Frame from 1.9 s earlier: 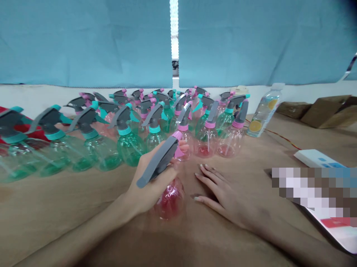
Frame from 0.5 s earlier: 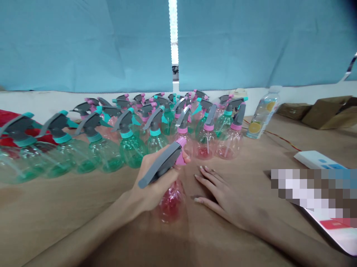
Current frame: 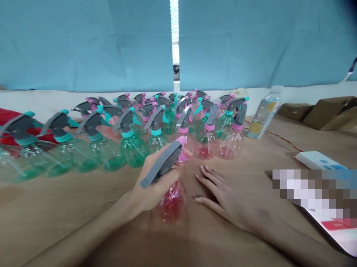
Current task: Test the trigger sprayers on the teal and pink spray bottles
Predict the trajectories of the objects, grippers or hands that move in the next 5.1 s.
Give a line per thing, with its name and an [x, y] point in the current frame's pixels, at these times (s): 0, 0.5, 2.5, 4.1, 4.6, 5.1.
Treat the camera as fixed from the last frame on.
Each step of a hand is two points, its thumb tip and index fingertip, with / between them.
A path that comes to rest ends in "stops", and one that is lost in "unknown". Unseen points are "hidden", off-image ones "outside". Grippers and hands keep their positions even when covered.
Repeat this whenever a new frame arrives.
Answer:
pink spray bottle with grey trigger: hidden [172, 185] hidden [272, 134] [271, 132] [269, 130]
smartphone with lit screen: [319, 208] [319, 208] [319, 208] [319, 208] [319, 208] [315, 200]
right hand: [199, 201]/[197, 176] [200, 201]/[198, 176] [199, 207]/[197, 176] [265, 145]/[265, 130] unknown

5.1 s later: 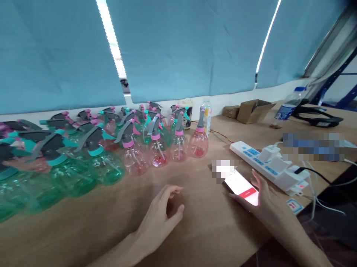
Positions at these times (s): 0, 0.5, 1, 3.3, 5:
smartphone with lit screen: [238, 183] [243, 177] [245, 176] hidden [238, 183]
right hand: [235, 194]/[255, 171] [241, 186]/[256, 169] [243, 184]/[257, 168] outside outside/[57, 235]

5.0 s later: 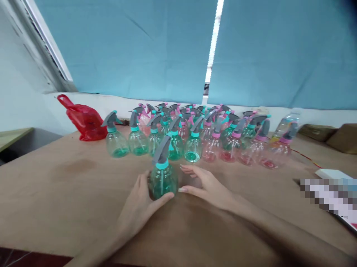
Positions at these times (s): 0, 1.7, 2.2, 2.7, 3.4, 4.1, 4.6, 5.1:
pink spray bottle with grey trigger: [277, 149] [280, 146] [289, 145] stops
teal spray bottle with grey trigger: hidden [203, 180] [203, 180] [203, 180] [204, 178] [188, 177] stops
pink spray bottle with grey trigger: [212, 144] hidden hidden [222, 140] stops
right hand: [183, 191]/[181, 168] [278, 149]/[275, 145] [287, 150]/[283, 146] [295, 152]/[309, 144] [214, 200]/[206, 165] [204, 199]/[197, 171] [211, 191]/[204, 173] [210, 190]/[204, 173]

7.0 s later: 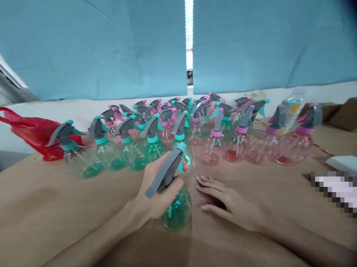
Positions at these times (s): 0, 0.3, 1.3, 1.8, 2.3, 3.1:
left hand: [180, 178]/[186, 172] [179, 177]/[185, 171] [184, 172]/[187, 155] [183, 170]/[186, 154] [179, 173]/[187, 166] [182, 170]/[186, 154]

